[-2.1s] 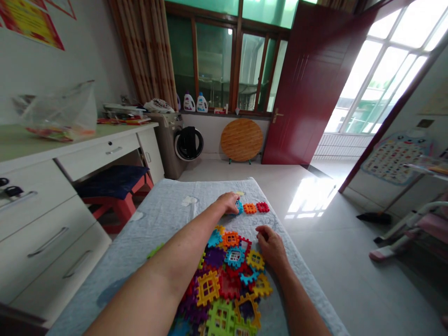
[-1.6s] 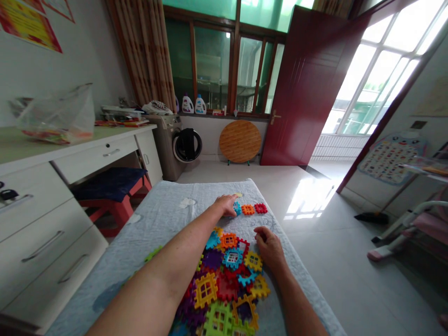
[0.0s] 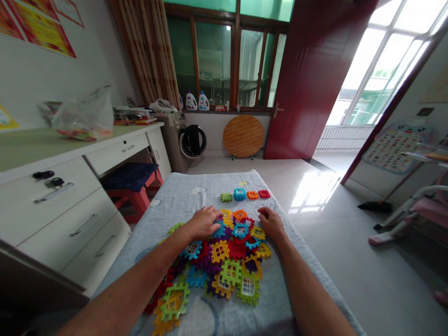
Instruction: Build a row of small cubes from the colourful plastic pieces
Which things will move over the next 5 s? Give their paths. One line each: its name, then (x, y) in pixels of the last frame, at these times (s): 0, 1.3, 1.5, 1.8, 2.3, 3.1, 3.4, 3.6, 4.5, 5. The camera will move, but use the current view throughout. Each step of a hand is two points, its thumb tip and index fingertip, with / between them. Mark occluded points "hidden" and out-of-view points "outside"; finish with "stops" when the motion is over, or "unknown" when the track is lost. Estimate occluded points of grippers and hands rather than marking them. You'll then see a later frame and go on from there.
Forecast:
yellow square piece: (225, 219) (199, 221) (197, 215) (196, 215) (194, 217) (194, 217) (194, 217) (194, 217) (194, 215) (196, 214)
yellow lattice square piece: (226, 214) (226, 214) (226, 214) (226, 214) (225, 214) (215, 200) (198, 213) stops
left hand: (218, 224)/(223, 216) (198, 229)/(203, 218) (196, 223)/(200, 211) (200, 212)/(207, 203) (218, 214)/(223, 213) (208, 201)/(213, 200) (195, 211)/(198, 210) (195, 220)/(196, 215) stops

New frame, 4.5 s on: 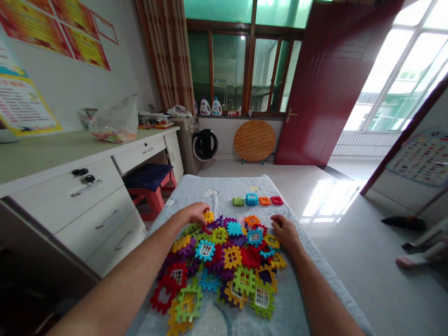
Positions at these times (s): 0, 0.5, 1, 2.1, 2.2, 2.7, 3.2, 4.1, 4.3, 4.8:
yellow square piece: (209, 218) (210, 217) (226, 203) stops
yellow lattice square piece: (209, 216) (210, 215) (226, 202) stops
green lattice square piece: (193, 230) (193, 230) hidden hidden hidden hidden hidden (192, 229) (194, 228) (191, 218)
left hand: (203, 226)/(208, 217) (205, 224)/(208, 217) (222, 209)/(226, 201) (220, 208)/(224, 203) (220, 208)/(225, 203) (220, 209)/(225, 201) (220, 207)/(224, 195) (192, 234)/(188, 228) (192, 233)/(190, 225) (191, 216)/(192, 210)

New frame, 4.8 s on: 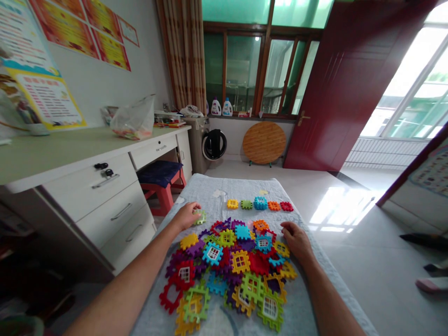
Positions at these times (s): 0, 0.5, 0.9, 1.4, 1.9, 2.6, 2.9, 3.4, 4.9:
green lattice square piece: (200, 218) (201, 214) (237, 199) (249, 202) stops
left hand: (200, 216)/(201, 210) (200, 221)/(204, 211) (237, 207)/(239, 197) (246, 208)/(249, 200) (245, 206)/(248, 193) (208, 263)/(210, 239) (209, 260)/(209, 241) (207, 263)/(220, 243) (246, 242)/(244, 227)

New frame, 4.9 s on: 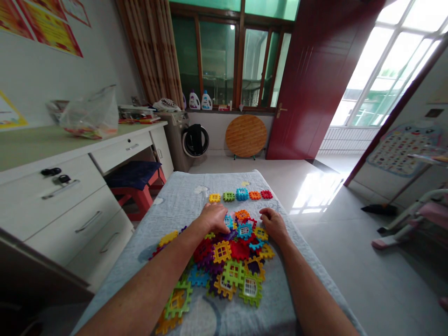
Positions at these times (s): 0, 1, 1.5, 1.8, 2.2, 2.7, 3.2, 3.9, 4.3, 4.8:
solid light blue square piece: (229, 222) (245, 190) (244, 191) hidden hidden hidden hidden hidden hidden hidden
left hand: (228, 233)/(226, 219) (246, 194)/(243, 185) (245, 196)/(243, 187) unknown

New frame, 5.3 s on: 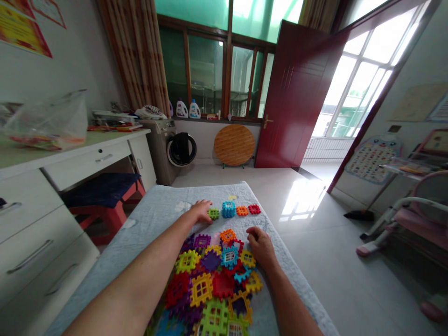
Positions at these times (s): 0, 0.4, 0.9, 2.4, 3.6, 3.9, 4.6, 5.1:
orange square piece: (227, 237) (227, 237) (227, 237) (227, 236) (246, 221) (242, 209) stops
left hand: (209, 223)/(211, 206) (193, 224)/(199, 215) (194, 224)/(199, 216) (130, 263)/(133, 254) (134, 266)/(137, 260) stops
right hand: (251, 236)/(246, 234) (250, 237)/(246, 234) (250, 237)/(246, 234) (242, 240)/(232, 233) (246, 227)/(245, 218) (242, 216)/(241, 205) (241, 216)/(238, 203) (241, 215)/(237, 203)

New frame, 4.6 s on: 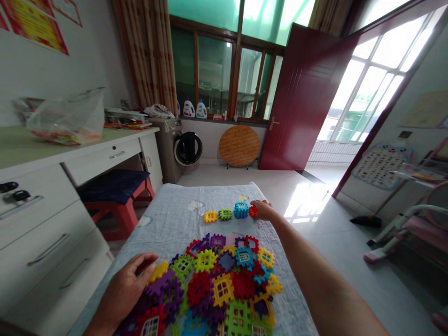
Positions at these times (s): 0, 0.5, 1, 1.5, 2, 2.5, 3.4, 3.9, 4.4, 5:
red piece with white window: (251, 244) (251, 244) (251, 244) (251, 244) (254, 241) (260, 237) stops
blue piece with white square window: (244, 257) (244, 257) (244, 257) (244, 257) (244, 257) (244, 257) (244, 248) (244, 247) (248, 240) (251, 222)
right hand: (254, 217)/(250, 205) (254, 217)/(249, 204) (258, 217)/(253, 203) (260, 244)/(257, 238) (257, 245)/(259, 238) (267, 243)/(261, 238) (247, 253)/(245, 245) (248, 254)/(245, 251) (257, 246)/(250, 234) (251, 231)/(245, 216)

